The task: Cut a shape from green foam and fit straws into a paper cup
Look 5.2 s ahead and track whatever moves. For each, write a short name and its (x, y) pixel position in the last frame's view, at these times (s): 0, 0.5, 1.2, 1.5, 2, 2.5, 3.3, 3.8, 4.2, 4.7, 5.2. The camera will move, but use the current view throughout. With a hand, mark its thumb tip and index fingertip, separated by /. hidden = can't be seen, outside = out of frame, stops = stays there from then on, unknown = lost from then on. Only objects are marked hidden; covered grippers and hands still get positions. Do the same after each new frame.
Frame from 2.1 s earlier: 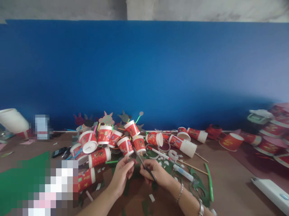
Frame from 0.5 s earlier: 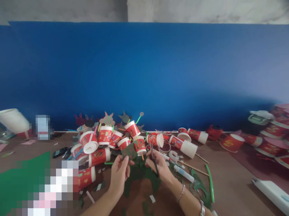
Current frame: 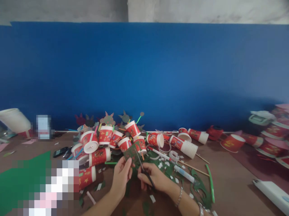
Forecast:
left hand: (132, 157)/(131, 164) (135, 159)/(133, 168) (136, 160)/(134, 169) (135, 160)/(134, 168) (136, 160)/(133, 168) (137, 161)/(134, 167) (136, 160)/(133, 166) (137, 161)/(133, 168) (137, 161)/(132, 168) (136, 159)/(132, 168) (136, 159)/(132, 167)
right hand: (137, 175)/(139, 176) (136, 173)/(138, 175) (137, 170)/(139, 173) (137, 169)/(140, 174) (137, 169)/(141, 174) (138, 169)/(141, 172) (138, 170)/(142, 172) stops

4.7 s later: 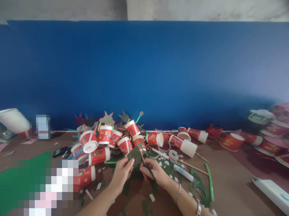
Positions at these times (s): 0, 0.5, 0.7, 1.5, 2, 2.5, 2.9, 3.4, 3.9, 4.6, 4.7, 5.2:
right hand: (138, 168)/(142, 170) (139, 168)/(143, 171) (139, 168)/(143, 171) (139, 169)/(143, 172) (139, 169)/(143, 172) (140, 169)/(142, 172) (139, 169)/(141, 173) (138, 172)/(138, 163) (138, 170)/(138, 160) (139, 171)/(141, 153) stops

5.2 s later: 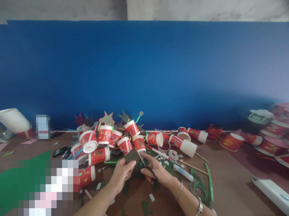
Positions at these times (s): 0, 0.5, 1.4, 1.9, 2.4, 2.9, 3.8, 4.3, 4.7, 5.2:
right hand: (140, 171)/(140, 154) (139, 171)/(139, 157) (140, 172)/(139, 158) (140, 171)/(139, 159) stops

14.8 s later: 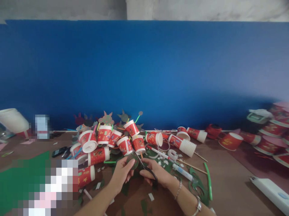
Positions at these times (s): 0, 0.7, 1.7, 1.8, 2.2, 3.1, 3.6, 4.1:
black-handled scissors: (144, 166) (145, 164) (152, 165) (156, 166) (160, 171) (155, 174) stops
small dark green foam piece: (133, 160) (133, 159) (140, 171) (140, 173) (137, 168) hidden hidden hidden
red patterned paper cup: (154, 139) (154, 139) (154, 139) (154, 139) (154, 139) (154, 139) (156, 136) (137, 164)
left hand: (135, 159)/(134, 166) (137, 160)/(136, 164) (137, 167)/(135, 172) (136, 170)/(135, 174) (130, 167)/(131, 171) (134, 171)/(139, 168) (140, 170)/(141, 164) (143, 173)/(138, 156)
right hand: (139, 173)/(137, 164) (140, 168)/(138, 161) (148, 171)/(151, 166) (154, 175)/(156, 170) (166, 177)/(161, 172) (161, 145)/(161, 144) (164, 136)/(163, 136) (143, 161)/(143, 163)

